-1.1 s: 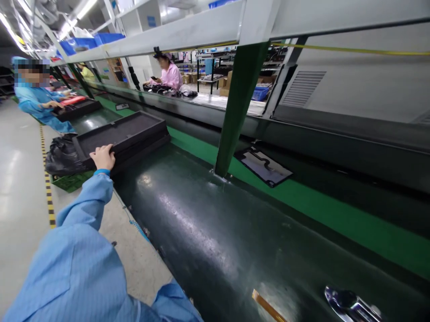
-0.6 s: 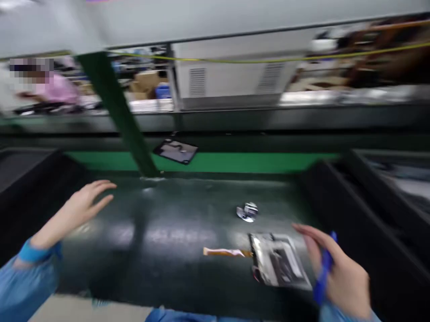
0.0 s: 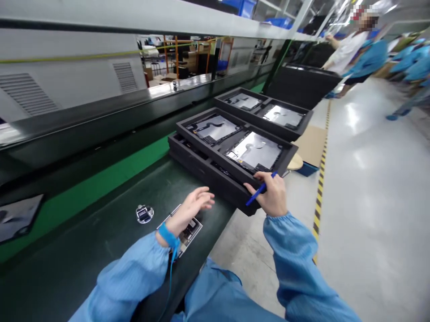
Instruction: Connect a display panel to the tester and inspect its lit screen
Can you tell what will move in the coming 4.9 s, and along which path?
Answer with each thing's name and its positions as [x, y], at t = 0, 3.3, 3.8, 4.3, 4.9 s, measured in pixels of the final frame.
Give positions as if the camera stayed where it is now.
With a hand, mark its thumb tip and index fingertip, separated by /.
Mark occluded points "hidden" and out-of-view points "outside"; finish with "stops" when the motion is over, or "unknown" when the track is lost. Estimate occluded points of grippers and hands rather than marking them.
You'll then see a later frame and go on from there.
black foam tray with display panels: [234, 143] outside hidden hidden hidden
display panel: [254, 152] outside hidden hidden hidden
blue pen: [261, 190] hidden outside hidden outside

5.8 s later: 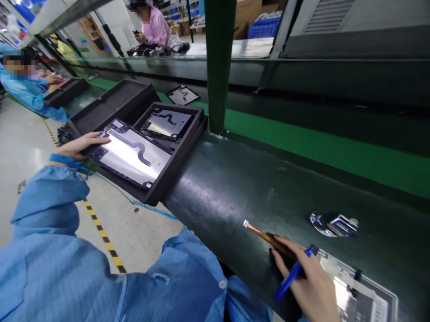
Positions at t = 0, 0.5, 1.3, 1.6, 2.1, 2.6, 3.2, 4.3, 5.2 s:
display panel: [129, 154] [180, 169] [257, 215] [257, 215] [252, 215] [253, 211] [252, 214] [252, 210] [252, 210]
blue pen: [294, 274] [308, 273] [361, 321] [345, 306] [278, 281] [271, 276] [322, 283] [361, 279] [329, 268]
orange tester ribbon cable: [269, 239] [280, 233] [301, 254] [299, 247] [272, 239] [272, 239] [268, 237] [288, 236] [283, 233]
left hand: [107, 137]/[103, 136] [155, 169]/[158, 166] [233, 263]/[242, 262] [228, 242]/[236, 242] [224, 221]/[225, 203] [222, 221]/[226, 206] [263, 200]/[257, 196] [276, 200]/[265, 216] [283, 223]/[281, 229]
right hand: [276, 251]/[275, 236] [292, 249]/[296, 233] [329, 265]/[332, 251] [324, 260]/[333, 249] [243, 233]/[252, 248] [240, 234]/[246, 252] [289, 246]/[297, 251] [297, 232]/[323, 249] [289, 230]/[309, 248]

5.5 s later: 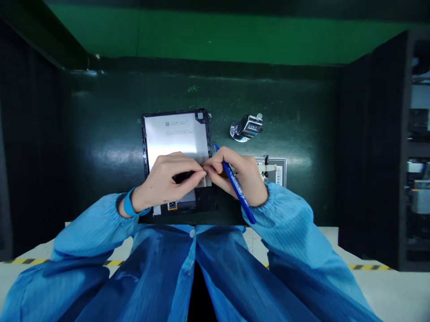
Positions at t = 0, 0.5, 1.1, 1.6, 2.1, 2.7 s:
blue pen: [236, 185] [247, 183] [244, 184] stops
left hand: [205, 171]/[205, 178] [203, 164]/[204, 174] [204, 166]/[204, 176] [201, 165]/[202, 172] [204, 167]/[204, 176] [197, 161]/[202, 166]
right hand: [205, 168]/[220, 175] [206, 170]/[229, 174] [203, 173]/[226, 174] [206, 167]/[228, 172] [206, 168]/[228, 171] [212, 167]/[228, 165]

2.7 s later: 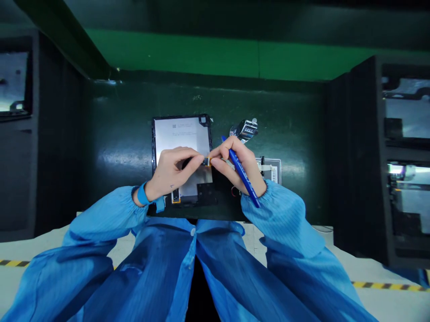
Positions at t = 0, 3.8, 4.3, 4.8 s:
display panel: [183, 161] [206, 194] [204, 195] [206, 189]
blue pen: [241, 172] [376, 312] [378, 319] [332, 240]
clear protective film: hidden [211, 218] [212, 226] [213, 202]
left hand: [201, 155]/[206, 160] [161, 215]/[173, 201] [158, 213]/[176, 192] [174, 199]/[183, 193]
right hand: [214, 160]/[228, 159] [288, 296]/[282, 286] [308, 300]/[295, 298] [242, 211]/[250, 201]

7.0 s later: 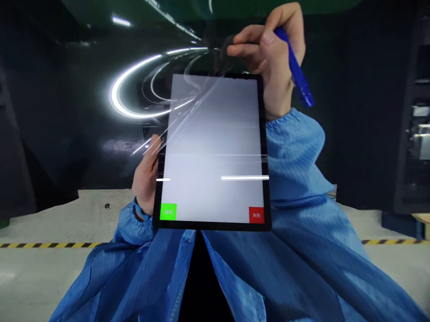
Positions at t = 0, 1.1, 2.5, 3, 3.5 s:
display panel: [214, 148] [207, 142] [209, 147] [201, 144] [181, 135]
blue pen: [294, 68] [304, 71] hidden [303, 60] [280, 112]
clear protective film: [171, 80] [190, 99] [149, 121] [169, 129] [178, 132]
left hand: [157, 147]/[149, 130] [159, 147]/[172, 141] [166, 151]/[169, 147] [157, 152]/[166, 145] [141, 144]/[154, 138]
right hand: [267, 22]/[271, 32] [279, 21]/[276, 28] unknown

